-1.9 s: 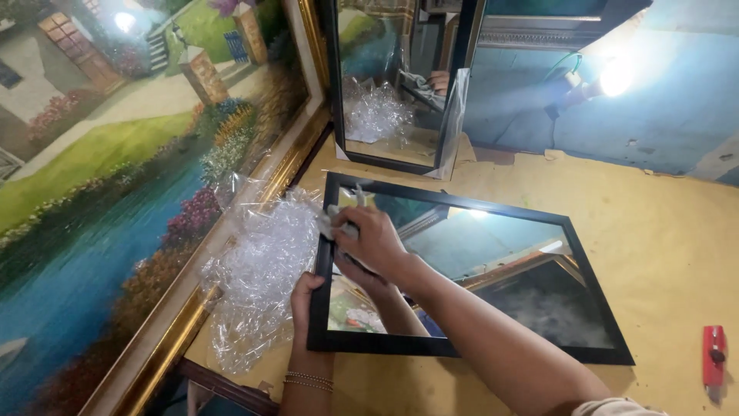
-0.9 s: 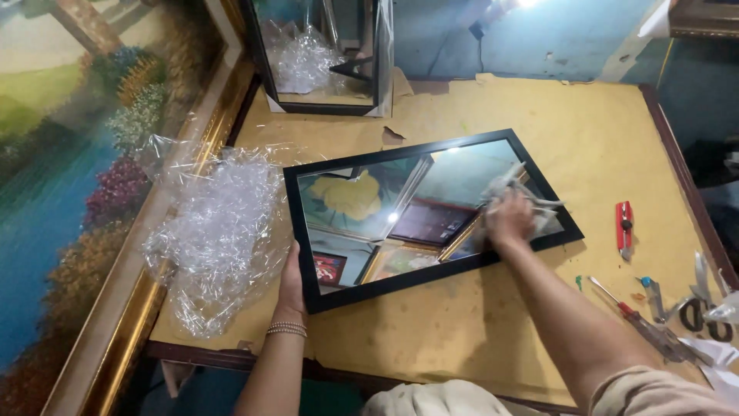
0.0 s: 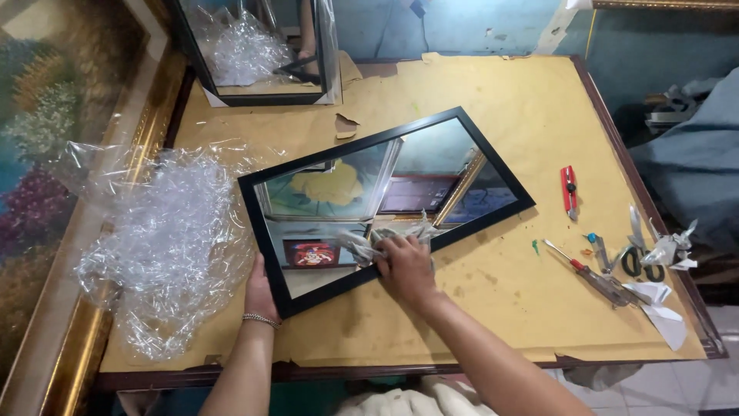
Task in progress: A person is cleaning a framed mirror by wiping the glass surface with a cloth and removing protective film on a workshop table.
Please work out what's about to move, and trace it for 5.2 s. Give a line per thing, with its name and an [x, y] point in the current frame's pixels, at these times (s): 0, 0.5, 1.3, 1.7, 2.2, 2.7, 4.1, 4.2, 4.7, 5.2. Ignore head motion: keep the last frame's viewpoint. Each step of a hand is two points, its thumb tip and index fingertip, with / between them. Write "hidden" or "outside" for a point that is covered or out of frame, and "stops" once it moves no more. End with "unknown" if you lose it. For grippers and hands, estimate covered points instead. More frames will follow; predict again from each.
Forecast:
black framed rectangular mirror: [379, 207] [380, 210] [379, 206] [384, 198] [387, 197] [386, 198] [386, 201] [387, 200] [393, 196] [396, 194]
grey cleaning cloth: [387, 242] [409, 233] [420, 195] [338, 222] [469, 130] [338, 149] [334, 269] [391, 240] [355, 243] [417, 205]
left hand: [267, 250]/[287, 244] [269, 252]/[283, 246] [266, 251]/[286, 248] [263, 251]/[285, 250] [258, 244]/[289, 245] [258, 249]/[284, 250] [267, 232]/[300, 241] [266, 234]/[301, 239] [270, 240]/[301, 241] [268, 238]/[301, 235]
right hand: [385, 258]/[386, 246] [407, 246]/[411, 239] [414, 206]/[415, 199] [341, 234]/[335, 217] [445, 133]/[449, 121] [327, 162]/[318, 147] [338, 290]/[324, 257] [388, 256]/[379, 229] [332, 280]/[315, 254] [394, 201]/[400, 192]

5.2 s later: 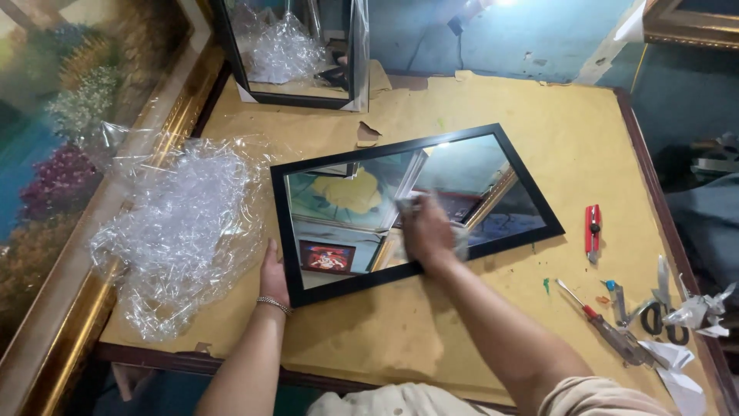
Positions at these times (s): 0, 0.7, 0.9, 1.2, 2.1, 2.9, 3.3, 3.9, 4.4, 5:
grey cleaning cloth: [427, 224] [460, 199] [334, 240] [486, 203] [509, 191] [473, 180] [391, 175] [506, 162] [311, 168] [440, 216]
left hand: [273, 236]/[305, 238] [274, 236]/[306, 236] [274, 238]/[306, 238] [274, 237]/[304, 239] [274, 249]/[295, 250] [279, 248]/[300, 249] [283, 246]/[296, 256] [284, 252]/[302, 254] [285, 241]/[310, 242] [281, 240]/[304, 239]
right hand: [404, 217]/[412, 209] [435, 202]/[448, 192] [336, 272]/[340, 242] [470, 216]/[481, 207] [495, 200]/[497, 189] [459, 189]/[462, 175] [378, 186]/[380, 173] [490, 168]/[495, 156] [288, 181]/[285, 168] [429, 233]/[423, 216]

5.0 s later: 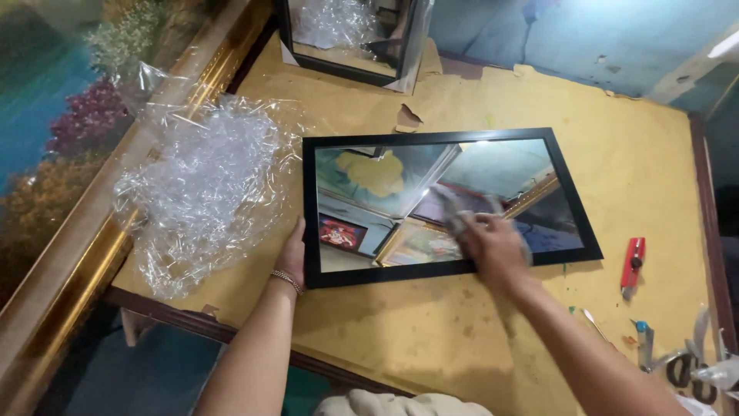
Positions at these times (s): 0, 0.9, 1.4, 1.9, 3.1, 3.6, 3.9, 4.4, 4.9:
black framed rectangular mirror: [442, 205] [437, 211] [435, 216] [437, 219] [433, 218] [428, 215] stops
grey cleaning cloth: [479, 223] [508, 254] [377, 256] [564, 239] [396, 250] [533, 242] [406, 257] [360, 281] [395, 279]
right hand: [463, 239]/[460, 220] [488, 259]/[495, 256] [359, 266]/[366, 257] [556, 246]/[558, 242] [396, 251]/[393, 243] [518, 243]/[521, 237] [402, 264]/[400, 250] [351, 302]/[347, 295] [384, 294]/[379, 284]

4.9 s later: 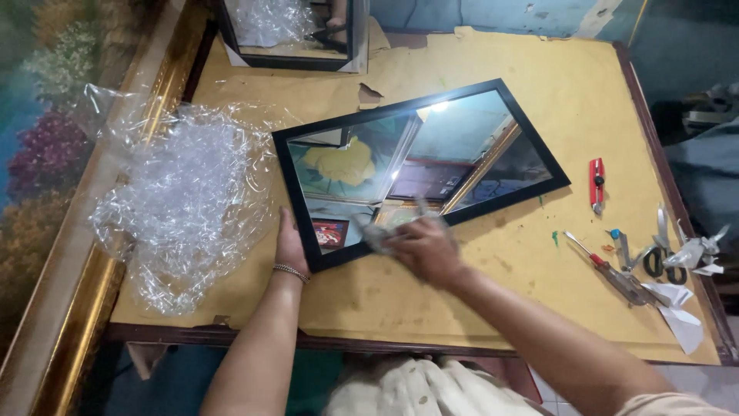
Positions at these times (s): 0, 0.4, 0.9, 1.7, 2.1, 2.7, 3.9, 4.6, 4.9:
black framed rectangular mirror: [413, 170] [419, 171] [460, 135] [478, 113] [464, 110] [467, 122] outside outside outside
grey cleaning cloth: [398, 232] [416, 217] [502, 132] [494, 63] [561, 61] [649, 117] outside outside outside
left hand: [290, 194]/[325, 195] [312, 196]/[329, 200] [293, 145]/[308, 154] [449, 23]/outside outside/[421, 11] [515, 50]/[460, 55] outside outside outside
right hand: [392, 249]/[385, 240] [406, 240]/[398, 225] [519, 155]/[516, 126] [431, 83]/[445, 69] [535, 49]/[544, 45] outside/[672, 77] unknown

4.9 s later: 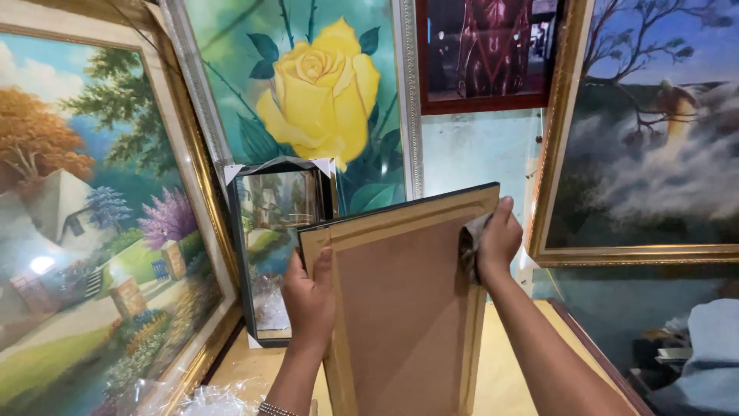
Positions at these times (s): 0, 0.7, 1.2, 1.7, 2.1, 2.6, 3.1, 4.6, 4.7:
black framed rectangular mirror: [402, 314] [420, 329] [399, 366] [387, 383] [394, 370] [397, 363] [392, 362] [394, 369] [397, 370]
grey cleaning cloth: [473, 243] [388, 269] [332, 352] [420, 340] [387, 343] [379, 339] [440, 314] [436, 329] [464, 318]
left hand: [326, 249]/[304, 250] [366, 298]/[339, 296] [299, 378]/[292, 378] [279, 396]/[257, 397] [342, 343]/[333, 343] [348, 348]/[325, 338] [358, 344]/[335, 343] [354, 348]/[336, 342] [361, 349]/[339, 343]
right hand: [509, 196]/[495, 226] [385, 241]/[387, 255] [291, 358]/[306, 351] [395, 333]/[406, 326] [361, 336]/[368, 335] [348, 343]/[359, 337] [424, 309]/[428, 307] [427, 314]/[435, 312] [451, 300]/[459, 302]

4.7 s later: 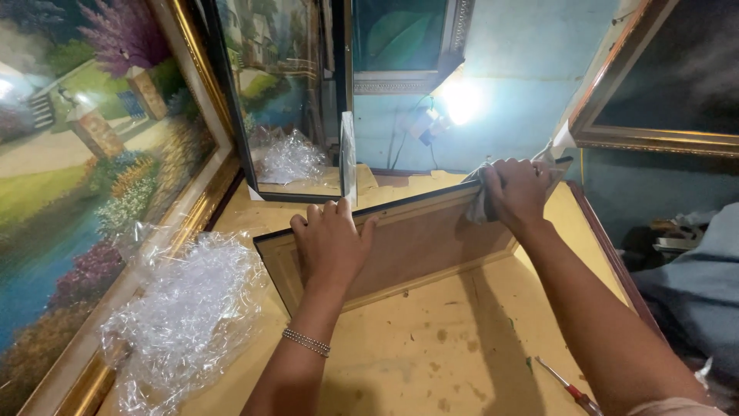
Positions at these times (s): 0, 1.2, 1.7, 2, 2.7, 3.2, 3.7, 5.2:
black framed rectangular mirror: [410, 240] [430, 232] [479, 181] [519, 118] [436, 160] [422, 157] [419, 171] [385, 236]
grey cleaning cloth: [491, 194] [552, 189] [621, 86] outside [421, 46] [448, 44] [531, 105] [459, 197]
left hand: [376, 217]/[350, 208] [433, 217]/[409, 200] [438, 182]/[406, 169] [421, 174]/[407, 161] [362, 97]/[310, 113] [344, 101]/[341, 119] [347, 104]/[338, 108] [255, 209]/[243, 210]
right hand: [482, 173]/[489, 176] [586, 162]/[563, 175] [662, 46]/[623, 76] outside outside/[414, 6] outside/[459, 18] [590, 33]/[549, 60] [442, 199]/[457, 182]

